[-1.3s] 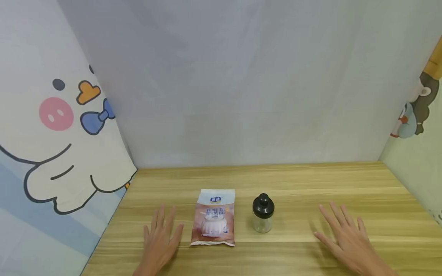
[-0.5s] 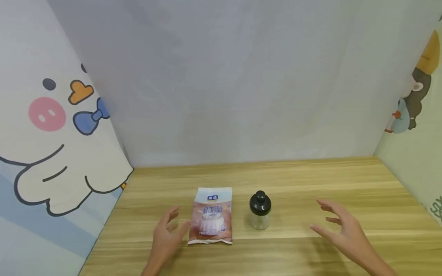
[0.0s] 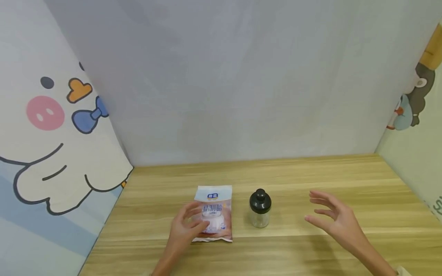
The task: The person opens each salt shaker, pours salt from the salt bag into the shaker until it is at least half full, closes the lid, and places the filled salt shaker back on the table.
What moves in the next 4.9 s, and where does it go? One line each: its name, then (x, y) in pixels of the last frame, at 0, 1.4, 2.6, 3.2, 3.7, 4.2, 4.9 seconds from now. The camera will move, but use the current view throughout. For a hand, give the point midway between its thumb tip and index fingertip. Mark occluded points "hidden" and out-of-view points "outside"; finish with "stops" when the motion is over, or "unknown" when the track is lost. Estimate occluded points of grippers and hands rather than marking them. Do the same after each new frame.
left hand: (203, 208) (241, 212) (253, 205) stops
right hand: (300, 200) (276, 193) (256, 196) stops

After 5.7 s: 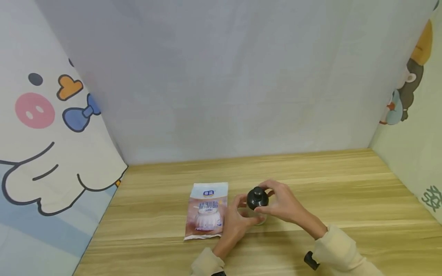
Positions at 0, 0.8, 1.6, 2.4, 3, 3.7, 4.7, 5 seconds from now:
black shaker lid: (258, 199) (258, 198) (258, 197) (258, 197) (259, 196) (274, 192) (292, 193) (296, 193)
right hand: (250, 197) (250, 195) (248, 194) (247, 193) (249, 193) (263, 189) (280, 189) (283, 190)

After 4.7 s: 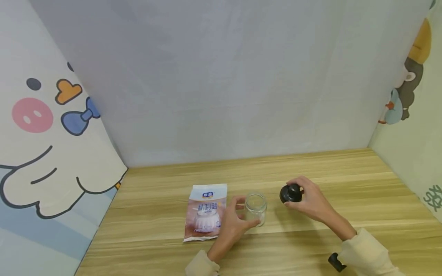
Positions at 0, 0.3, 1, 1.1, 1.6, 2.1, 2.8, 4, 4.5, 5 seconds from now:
black shaker lid: (291, 194) (295, 194) (299, 199) (299, 199) (299, 200) (299, 209) stops
left hand: (250, 205) (248, 205) (235, 202) (233, 202) (221, 198) (209, 194) (195, 190) (195, 186) stops
right hand: (280, 190) (283, 191) (287, 195) (287, 196) (287, 195) (290, 194) (273, 210) (230, 237) (222, 232) (217, 232)

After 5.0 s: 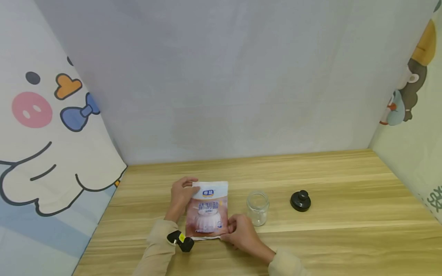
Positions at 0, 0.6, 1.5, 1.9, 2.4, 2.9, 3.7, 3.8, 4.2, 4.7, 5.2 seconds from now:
salt bag: (207, 210) (207, 210) (205, 210) (204, 209) (212, 210) (240, 204) (274, 178) (276, 178) (282, 175) (285, 174) (288, 172)
left hand: (197, 181) (196, 181) (194, 181) (193, 178) (195, 175) (213, 173) (242, 159) (243, 159) (249, 162) (250, 167) (251, 170)
right hand: (221, 226) (223, 229) (222, 228) (224, 226) (238, 226) (270, 213) (303, 183) (305, 181) (311, 176) (315, 171) (318, 166)

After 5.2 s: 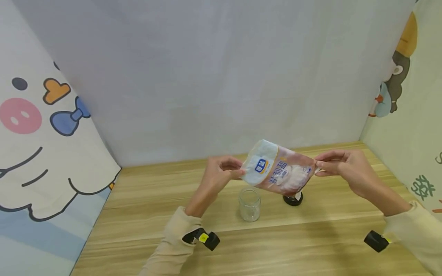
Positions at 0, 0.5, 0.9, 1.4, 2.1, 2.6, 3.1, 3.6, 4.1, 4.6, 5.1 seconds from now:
left hand: (241, 168) (240, 170) (240, 173) (239, 175) (238, 177) stops
right hand: (306, 161) (306, 156) (304, 154) (302, 152) (302, 149) (301, 148) stops

